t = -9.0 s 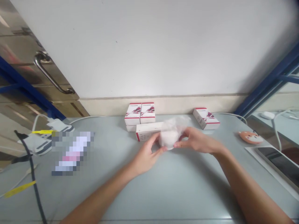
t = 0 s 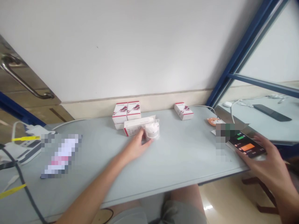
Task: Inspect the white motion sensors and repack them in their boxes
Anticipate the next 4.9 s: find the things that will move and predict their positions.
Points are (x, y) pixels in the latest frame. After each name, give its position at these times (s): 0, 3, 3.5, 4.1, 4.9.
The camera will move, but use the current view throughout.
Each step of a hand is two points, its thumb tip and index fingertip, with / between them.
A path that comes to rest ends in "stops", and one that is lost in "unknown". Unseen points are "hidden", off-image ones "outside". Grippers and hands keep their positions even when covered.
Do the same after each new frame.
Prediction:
black smartphone: (244, 143) (243, 147) (241, 144) (238, 141) (237, 142)
right hand: (236, 149)/(255, 134) (240, 149)/(243, 144) unknown

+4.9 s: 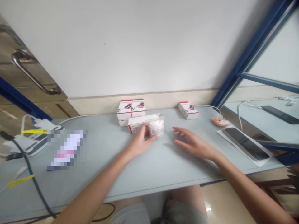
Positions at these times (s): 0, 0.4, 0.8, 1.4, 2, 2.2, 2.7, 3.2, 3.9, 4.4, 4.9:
white motion sensor in clear plastic bag: (156, 127) (154, 127) (151, 123) (150, 126) (167, 110) (160, 116) (158, 130) (155, 126) (155, 126) (160, 118) (162, 118)
left hand: (157, 136)/(154, 127) (156, 136)/(153, 127) (147, 124)/(150, 120) (148, 128)/(138, 116) (159, 120)/(153, 115) (162, 118)/(142, 104) (162, 135)/(160, 124) (144, 118)/(158, 118) (145, 116)/(155, 130) (149, 122)/(150, 122) (147, 126)/(146, 116)
right hand: (179, 141)/(176, 129) (158, 139)/(156, 137) (166, 123)/(165, 126) (164, 124)/(163, 126) (179, 111)/(183, 112) (173, 117)/(175, 118) (168, 120)/(170, 124) (168, 119)/(169, 124) (165, 129)/(166, 121) (163, 136)/(161, 120) (163, 129)/(163, 120)

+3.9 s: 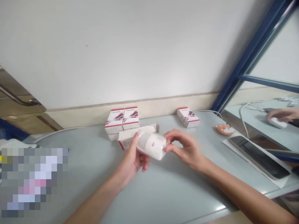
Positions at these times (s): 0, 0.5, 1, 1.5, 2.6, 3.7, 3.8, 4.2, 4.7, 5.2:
white motion sensor in clear plastic bag: (151, 144) (157, 133) (159, 130) (167, 128) (156, 139) hidden hidden hidden hidden hidden
white and red detector box: (131, 137) (131, 137) (133, 141) (150, 158) (155, 160) (158, 167) (159, 167) (158, 166) (159, 167) (156, 165)
left hand: (138, 132)/(151, 147) (144, 138)/(145, 137) (143, 141)/(141, 129) (154, 152)/(153, 136) (147, 148)/(141, 130) (156, 157)/(154, 149) (156, 158)/(155, 151) (156, 157)/(155, 146) (157, 159)/(156, 148) (154, 155)/(153, 143)
right hand: (164, 149)/(165, 139) (162, 157)/(158, 136) (162, 145)/(161, 132) (166, 149)/(174, 132) (169, 147)/(166, 134) (169, 149)/(161, 147) (169, 149)/(162, 150) (169, 152)/(170, 146) (170, 152)/(168, 149) (166, 144)/(165, 147)

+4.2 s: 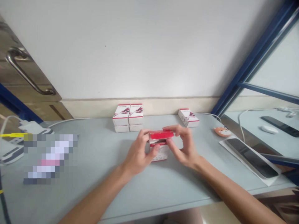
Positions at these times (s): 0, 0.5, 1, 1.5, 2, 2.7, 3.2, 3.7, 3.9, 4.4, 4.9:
white and red detector box: (159, 147) (160, 149) (158, 148) (157, 143) (146, 133) (116, 106) (115, 105) (117, 107) (119, 108) stops
white and red detector box: (189, 118) (189, 118) (189, 118) (189, 118) (189, 118) (189, 118) (189, 118) (189, 118) (189, 118) (176, 119) (156, 129)
left hand: (157, 145)/(157, 135) (158, 147)/(159, 136) (156, 142)/(156, 131) (152, 149)/(155, 140) (135, 130)/(134, 126) (107, 116)/(109, 110) (110, 117)/(114, 113) (112, 114)/(113, 110) (112, 114)/(113, 111) (114, 114)/(114, 113) (148, 137)/(143, 122)
right hand: (169, 141)/(171, 135) (170, 141)/(168, 138) (167, 133)/(166, 136) (165, 149)/(160, 141) (154, 148)/(154, 127) (119, 122)/(111, 116) (110, 114)/(106, 111) (132, 122)/(121, 114) (176, 113)/(173, 108) (176, 124)/(173, 116) (161, 121)/(153, 121)

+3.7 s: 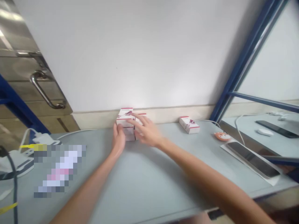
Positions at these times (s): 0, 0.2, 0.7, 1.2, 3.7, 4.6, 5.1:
white and red detector box: (189, 125) (189, 125) (179, 126) (162, 134) (158, 142) (154, 138) (152, 134)
left hand: (120, 123)/(121, 120) (121, 123)/(120, 120) (122, 123)/(122, 122) (156, 143)/(150, 129) unknown
right hand: (139, 129)/(130, 122) (178, 121)/(175, 116) (179, 130)/(176, 124) (167, 128)/(158, 128) (171, 144)/(169, 140) (160, 147)/(163, 143) (169, 135)/(168, 134)

